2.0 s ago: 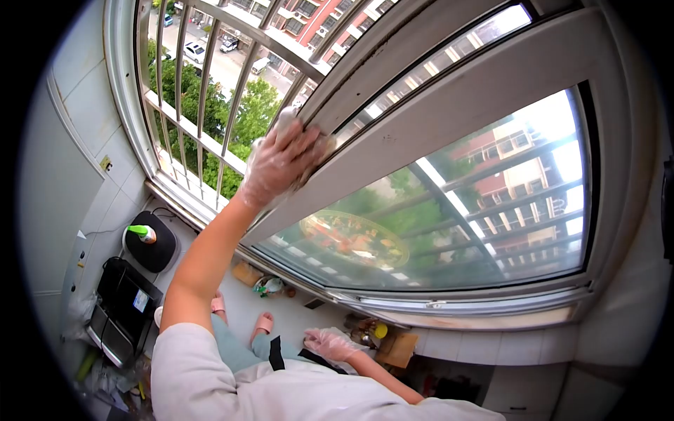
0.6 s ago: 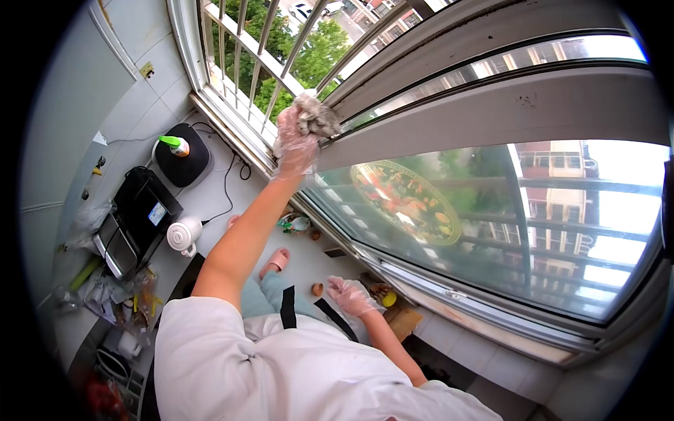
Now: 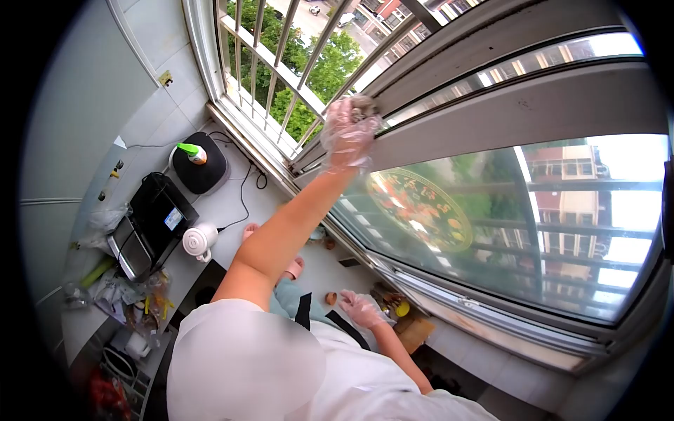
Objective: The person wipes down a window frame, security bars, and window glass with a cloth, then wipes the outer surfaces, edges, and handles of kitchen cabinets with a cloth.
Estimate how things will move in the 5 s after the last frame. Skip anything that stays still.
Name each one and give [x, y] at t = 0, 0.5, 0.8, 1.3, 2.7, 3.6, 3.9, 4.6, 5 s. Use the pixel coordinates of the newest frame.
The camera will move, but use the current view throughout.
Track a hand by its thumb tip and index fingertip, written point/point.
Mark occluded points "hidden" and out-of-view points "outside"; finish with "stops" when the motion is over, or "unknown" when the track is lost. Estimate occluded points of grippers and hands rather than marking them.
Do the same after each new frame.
dirty gray cloth: [362, 109] [376, 111] [347, 131] [315, 149] [291, 170] [292, 171] [266, 186] [331, 203] [369, 202]
left hand: [375, 115]/[368, 108] [374, 127]/[378, 113] [347, 138]/[349, 129] [312, 137]/[316, 137] [289, 163]/[289, 163] [289, 167]/[289, 168] [259, 187]/[266, 183] [316, 227]/[327, 191] [338, 213]/[365, 184]
right hand: [340, 303]/[341, 296] [333, 290]/[333, 285] [328, 288]/[329, 282] [330, 286]/[331, 279] [314, 273]/[314, 273] [310, 276]/[310, 275] [310, 264]/[310, 260] [326, 207]/[326, 199] [365, 225]/[362, 205]

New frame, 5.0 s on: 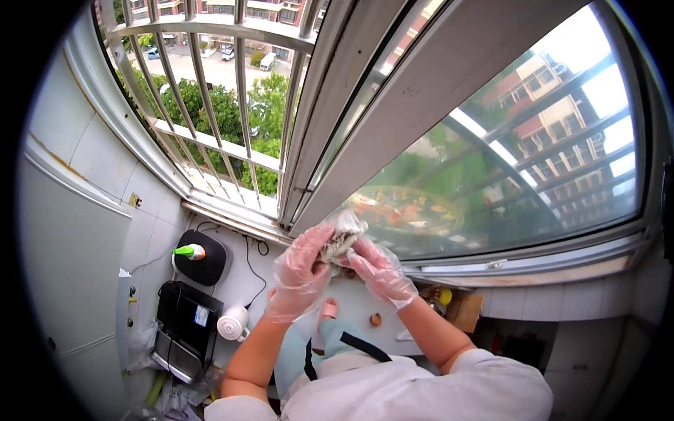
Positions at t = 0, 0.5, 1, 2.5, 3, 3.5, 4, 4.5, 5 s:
dirty gray cloth: [342, 238] [406, 52] [395, 120] outside [354, 84] [332, 221] [399, 260] [382, 267] [436, 295]
left hand: [321, 260]/[328, 226] [416, 79]/[400, 54] [395, 150]/[416, 136] unknown
right hand: [349, 258]/[340, 241] [348, 292]/[343, 282] [354, 304]/[349, 294] [360, 322]/[358, 315] [395, 280]/[388, 274] [372, 260]/[380, 228] [422, 249]/[405, 244] [400, 256]/[387, 256] [452, 288]/[444, 287]

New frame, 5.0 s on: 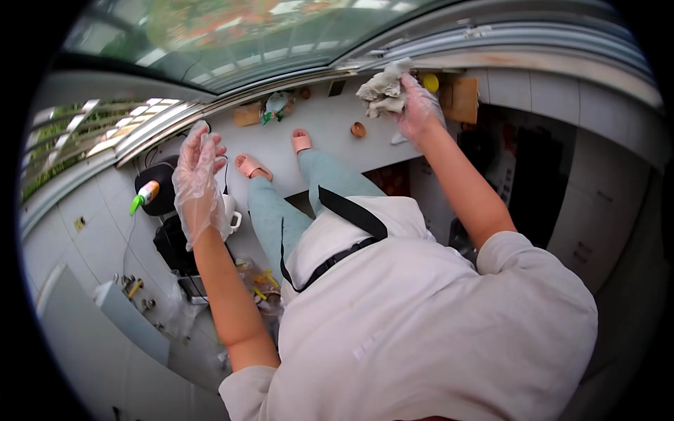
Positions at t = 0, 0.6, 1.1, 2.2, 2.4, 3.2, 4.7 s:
dirty gray cloth: [384, 89] [388, 218] [392, 212] [373, 147] [373, 147] [373, 147] hidden
white cloth: [399, 137] [399, 137] [399, 137] [399, 137] [399, 137] [390, 153] [200, 159]
left hand: [208, 138]/[206, 128] [259, 126]/[257, 120] [373, 140]/[366, 132] [385, 149]/[381, 152] [375, 149]/[372, 152] [432, 165]/[441, 144] [130, 239]/[138, 227]
right hand: [404, 73]/[392, 75] [404, 215]/[396, 214] [408, 211]/[402, 209] [387, 150]/[386, 151] [393, 143]/[391, 143] [452, 161]/[446, 157] [141, 251]/[121, 214]

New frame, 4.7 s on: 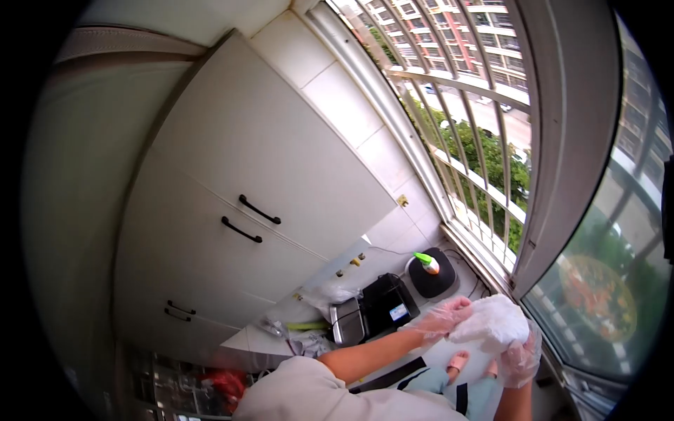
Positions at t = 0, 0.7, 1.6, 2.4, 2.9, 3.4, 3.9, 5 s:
white cloth: [491, 322] [428, 189] [219, 62] [250, 41] outside [237, 22] [214, 60] [118, 278]
left hand: [472, 308]/[475, 310] [277, 215]/[268, 200] [268, 192]/[267, 184] [266, 194]/[265, 187] [266, 194]/[266, 187] [265, 195]/[266, 188] [270, 253]/[247, 240] [269, 348]/[258, 341]
right hand: [511, 345]/[511, 317] [410, 207]/[403, 190] [218, 82]/[232, 70] [250, 56]/[257, 54] [284, 0]/outside [256, 24]/[253, 15] [240, 79]/[231, 71] [127, 234]/[121, 235]

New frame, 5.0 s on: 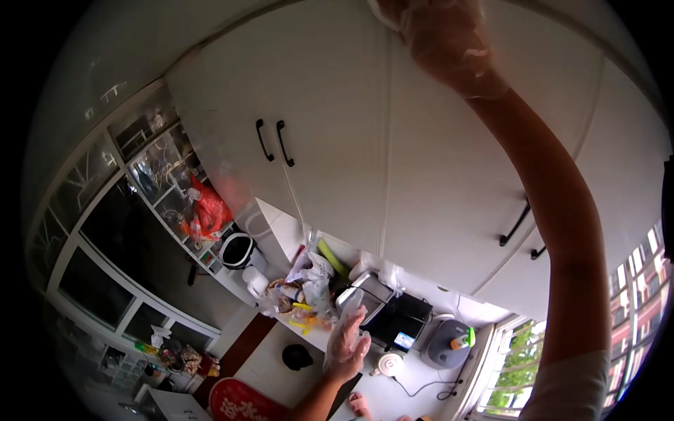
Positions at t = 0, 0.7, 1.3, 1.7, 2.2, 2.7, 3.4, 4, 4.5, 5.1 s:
white cloth: [390, 13] [319, 112] [378, 97] [447, 98] [453, 237] [631, 121] [549, 214] [524, 243] [529, 270] [474, 229]
left hand: [368, 338]/[362, 314] [277, 339]/[281, 322] [292, 348]/[299, 334] [308, 353]/[316, 339] [329, 361]/[337, 349] [344, 369]/[351, 358] [343, 376]/[350, 367] [348, 379]/[355, 369] [324, 375]/[333, 367] [333, 378]/[340, 369]
right hand: [411, 4]/outside [322, 139]/[311, 126] [391, 120]/[377, 101] [461, 106]/[459, 90] [464, 251]/[459, 243] [628, 110]/[631, 94] [525, 229]/[542, 206] [508, 253]/[519, 245] [547, 282]/[544, 270] [484, 230]/[482, 218]

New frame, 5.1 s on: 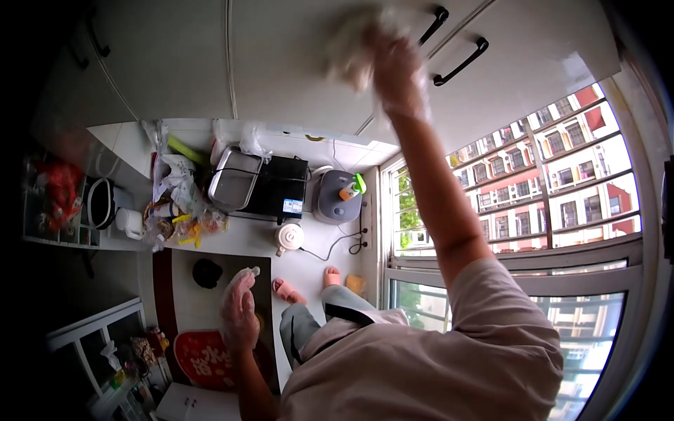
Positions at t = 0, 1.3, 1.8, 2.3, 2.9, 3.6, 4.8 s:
white cloth: [358, 47] [270, 124] [199, 50] [235, 67] [274, 88] [600, 55] [459, 77]
left hand: [247, 293]/[248, 276] [226, 318]/[225, 304] [224, 323]/[219, 311] [227, 320]/[224, 308] [238, 317]/[238, 302] [299, 285]/[298, 271] [347, 280]/[347, 270]
right hand: [373, 46]/[366, 36] [271, 128]/[281, 128] [214, 7]/[213, 16] unknown

